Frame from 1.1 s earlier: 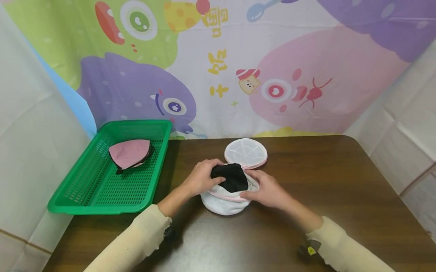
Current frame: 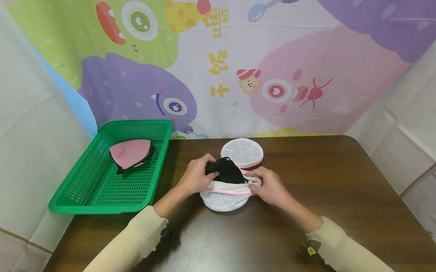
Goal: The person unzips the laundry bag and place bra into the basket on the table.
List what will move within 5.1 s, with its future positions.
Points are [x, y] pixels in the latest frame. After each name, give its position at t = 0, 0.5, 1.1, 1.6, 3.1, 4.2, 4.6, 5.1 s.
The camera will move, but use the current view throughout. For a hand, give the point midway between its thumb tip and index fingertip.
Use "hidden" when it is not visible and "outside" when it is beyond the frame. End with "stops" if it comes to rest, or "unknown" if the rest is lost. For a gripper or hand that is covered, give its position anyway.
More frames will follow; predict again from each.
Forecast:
black bra: [224, 172] [222, 169] [219, 166] [215, 162] [196, 151] [175, 148] [167, 146] [159, 145]
left hand: [215, 168] [212, 164] [207, 162] [203, 158] [185, 145] [167, 140] [158, 140] [151, 138]

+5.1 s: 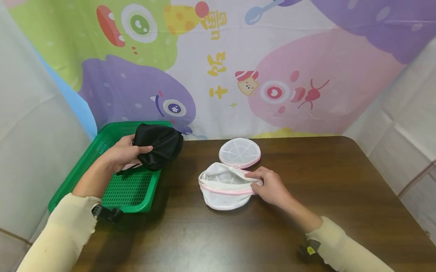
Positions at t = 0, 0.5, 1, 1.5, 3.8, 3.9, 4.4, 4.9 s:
black bra: [158, 146] [151, 141] [143, 136] [139, 134] hidden [133, 150] [132, 154] [133, 155]
left hand: [150, 140] [142, 137] [133, 133] [131, 133] unknown

